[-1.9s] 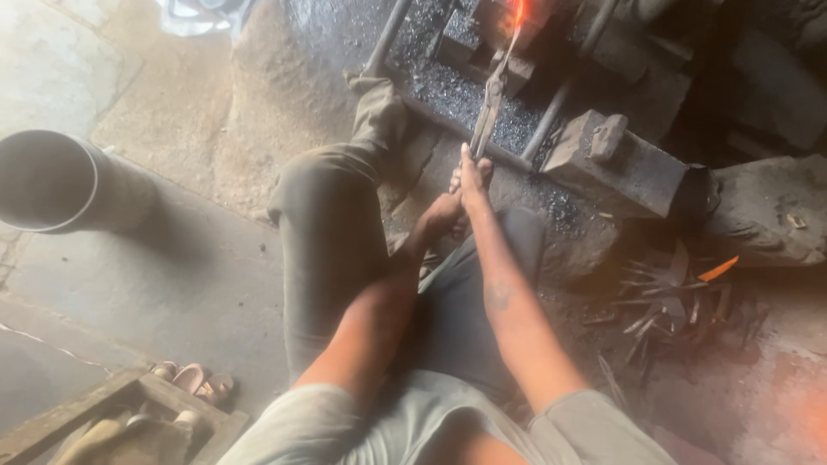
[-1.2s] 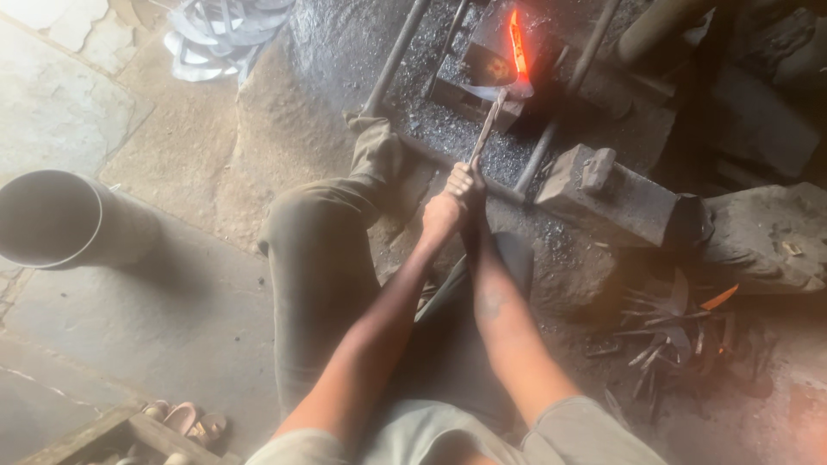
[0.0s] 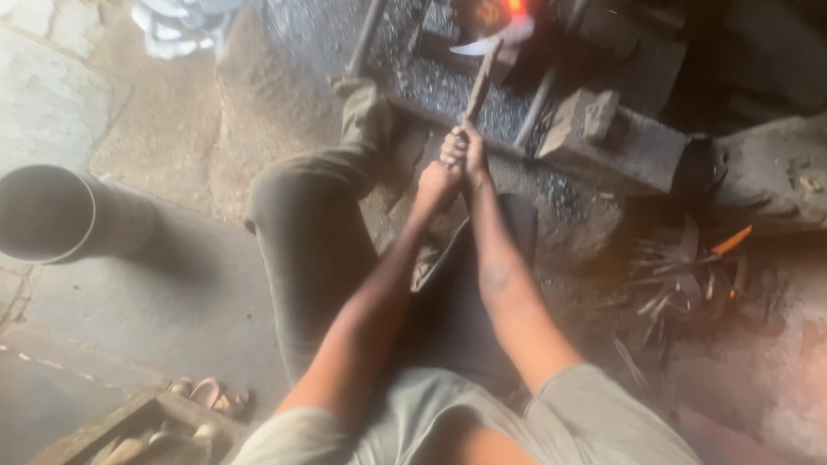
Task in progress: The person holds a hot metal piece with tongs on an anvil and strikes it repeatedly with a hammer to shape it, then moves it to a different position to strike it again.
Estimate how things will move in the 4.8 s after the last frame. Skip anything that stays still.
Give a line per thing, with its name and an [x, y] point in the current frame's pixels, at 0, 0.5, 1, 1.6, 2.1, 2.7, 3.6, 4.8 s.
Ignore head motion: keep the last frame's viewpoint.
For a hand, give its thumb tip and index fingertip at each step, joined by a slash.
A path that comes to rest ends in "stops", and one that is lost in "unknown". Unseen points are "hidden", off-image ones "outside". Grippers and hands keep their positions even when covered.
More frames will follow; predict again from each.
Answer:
long metal tongs: [476, 97] [458, 97] [471, 102] stops
curved blade with red-hot tang: [518, 23] [481, 4] [511, 38] [513, 31] [512, 19] [506, 28] [502, 6] [508, 21]
left hand: [456, 174]/[458, 194] [453, 164]/[452, 167] [448, 168]/[443, 180] [454, 169]/[448, 179] [451, 169]/[448, 186] [448, 171]/[445, 177] [453, 168]/[455, 193] [450, 168]/[445, 181]
right hand: [464, 119]/[458, 139] [442, 121]/[445, 142] [459, 122]/[453, 141] [454, 120]/[448, 137] [453, 127]/[446, 145] [463, 122]/[455, 140] [451, 125]/[451, 146] [457, 118]/[451, 140]

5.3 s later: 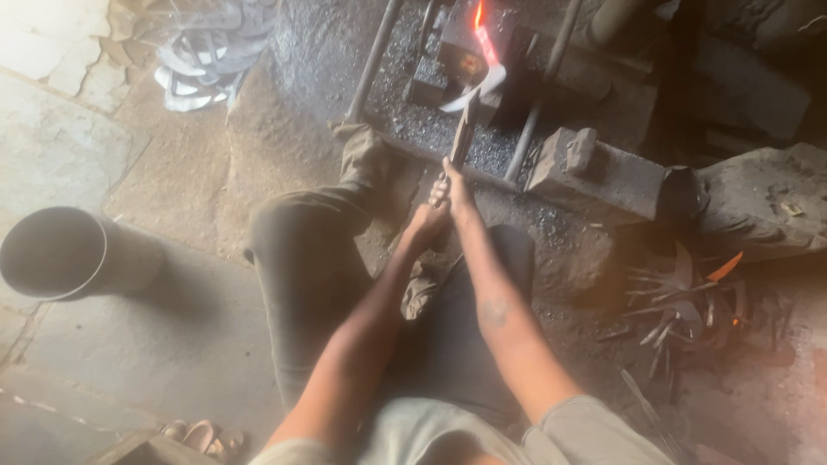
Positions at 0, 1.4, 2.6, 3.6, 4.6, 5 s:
long metal tongs: [461, 139] [466, 149] [472, 154] [468, 154] [472, 158] [466, 151]
curved blade with red-hot tang: [494, 65] [487, 54] [496, 56] [490, 51] [490, 56] [495, 84]
left hand: [446, 201]/[446, 225] [452, 200]/[455, 225] [459, 208]/[454, 234] [454, 208]/[457, 233] [464, 232]/[466, 231] [455, 206]/[452, 224]
right hand: [445, 159]/[444, 179] [446, 165]/[447, 181] [449, 173]/[451, 187] [448, 178]/[450, 190] [452, 178]/[454, 189] [456, 166]/[448, 176]

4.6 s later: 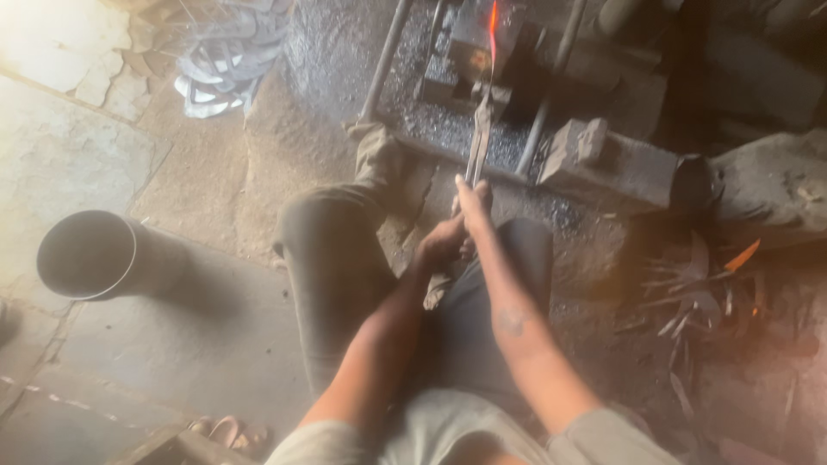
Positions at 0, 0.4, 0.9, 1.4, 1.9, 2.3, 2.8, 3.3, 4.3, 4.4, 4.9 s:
curved blade with red-hot tang: [492, 52] [498, 80] [493, 53] [500, 67] [499, 65] [491, 52] [502, 78] [492, 54] [487, 50] [488, 50] [501, 81]
left hand: [472, 227]/[473, 226] [461, 201]/[459, 219] [464, 199]/[467, 224] [467, 200]/[467, 222] [467, 206]/[470, 226] [472, 212]/[476, 230] [464, 208]/[464, 223] [474, 235]/[480, 220] [471, 209]/[478, 218] [469, 205]/[473, 223] [461, 214]/[460, 225]

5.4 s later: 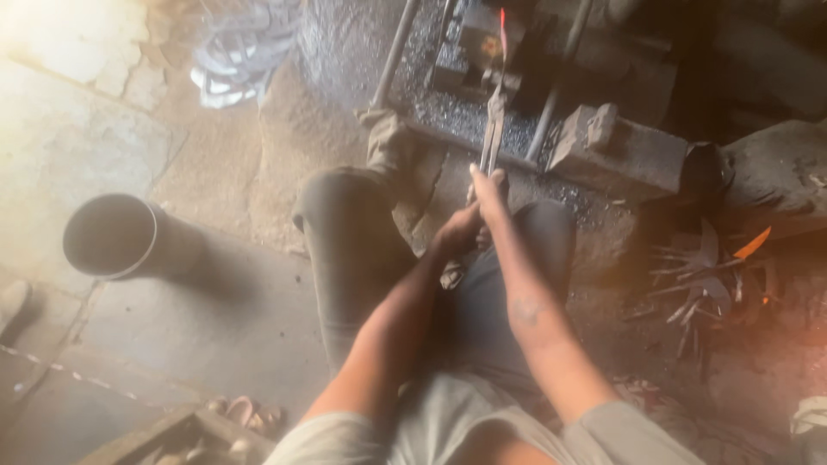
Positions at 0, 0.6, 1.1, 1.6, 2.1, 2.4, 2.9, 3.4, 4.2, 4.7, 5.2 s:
long metal tongs: [491, 142] [484, 145] [490, 145] [488, 106] [492, 93] [490, 90] [484, 94] [349, 46] [591, 181] [608, 202] [614, 214]
curved blade with red-hot tang: [504, 46] [510, 76] [499, 70] [474, 29] [481, 12] [477, 12] [460, 17] hidden hidden hidden hidden
left hand: [483, 195]/[488, 219] [475, 206]/[470, 215] [487, 198]/[492, 222] [495, 175]/[490, 189] [490, 148]/[490, 169] [488, 144]/[488, 166] [490, 149]/[492, 170] [507, 66]/[502, 98] [335, 24]/[359, 28] [358, 140]/[352, 161] [355, 208]/[353, 226]
right hand: [472, 165]/[477, 178] [478, 159]/[472, 171] [472, 168]/[474, 179] [476, 133]/[480, 149] [484, 114]/[486, 128] [484, 115]/[487, 127] [479, 121]/[486, 132] [349, 61]/[359, 72] [586, 199]/[589, 202] [602, 211]/[608, 209] [596, 217]/[602, 229]

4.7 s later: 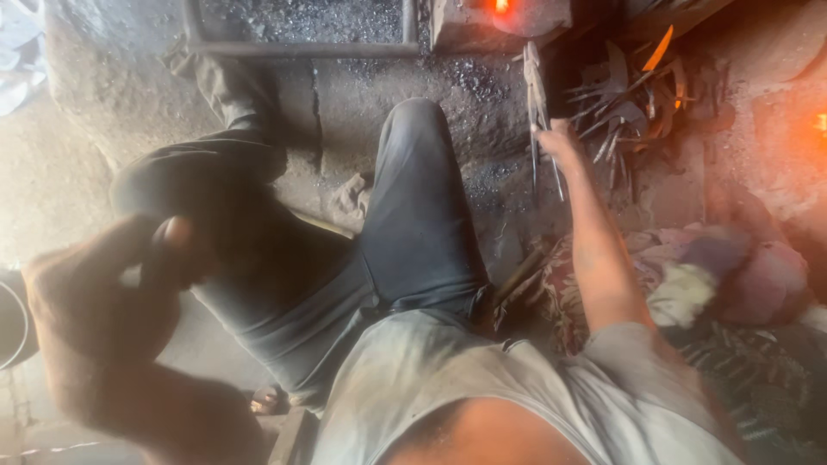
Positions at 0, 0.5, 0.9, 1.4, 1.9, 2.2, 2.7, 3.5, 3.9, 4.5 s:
long metal tongs: [539, 114] [547, 123] [531, 124] [469, 17] outside outside outside outside outside outside
curved blade with bright orange-hot tang: [501, 8] [501, 8] [501, 8] outside outside outside outside outside outside outside
left hand: [176, 218]/[185, 242] [220, 311]/[230, 327] [334, 263]/[322, 269] [470, 71]/[470, 106] [403, 53]/[433, 67] [396, 37]/[427, 48] [384, 39]/[402, 76] [391, 51]/[391, 65] [386, 42]/[387, 59] [390, 67]/[388, 80]
right hand: [534, 127]/[541, 121] [529, 131]/[536, 143] [515, 116]/[517, 137] [455, 38]/[462, 51] [397, 23]/[407, 38] [384, 12]/[391, 22] [371, 27]/[369, 32] outside/[375, 9] outside/[377, 7] [381, 9]/[383, 33]

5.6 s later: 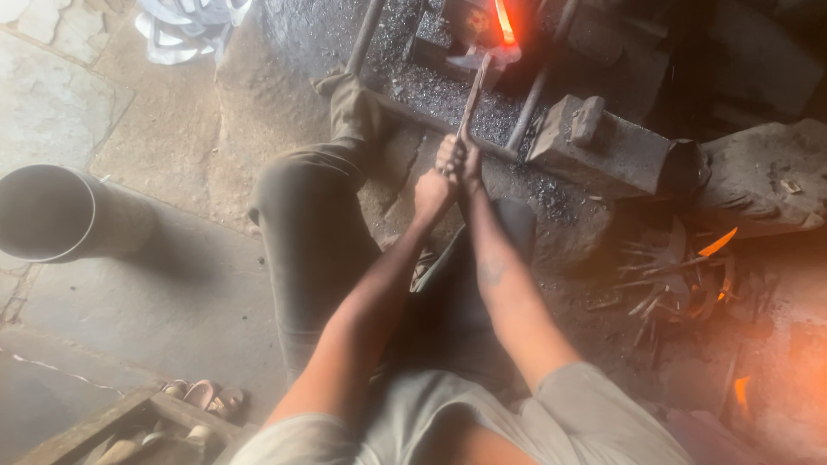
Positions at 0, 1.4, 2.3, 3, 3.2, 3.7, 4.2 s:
curved blade with bright orange-hot tang: [508, 39] [502, 18] [503, 40] [508, 32] [506, 49] [490, 18] [505, 51]
left hand: [451, 173]/[446, 188] [455, 169]/[457, 189] [443, 174]/[441, 179] [451, 175]/[448, 196] [448, 175]/[445, 183] [449, 184]/[453, 206] [443, 175]/[440, 185]
right hand: [465, 123]/[457, 143] [452, 126]/[451, 146] [458, 123]/[452, 140] [454, 136]/[452, 155] [460, 131]/[457, 150] [444, 144]/[445, 162] [459, 130]/[453, 149]

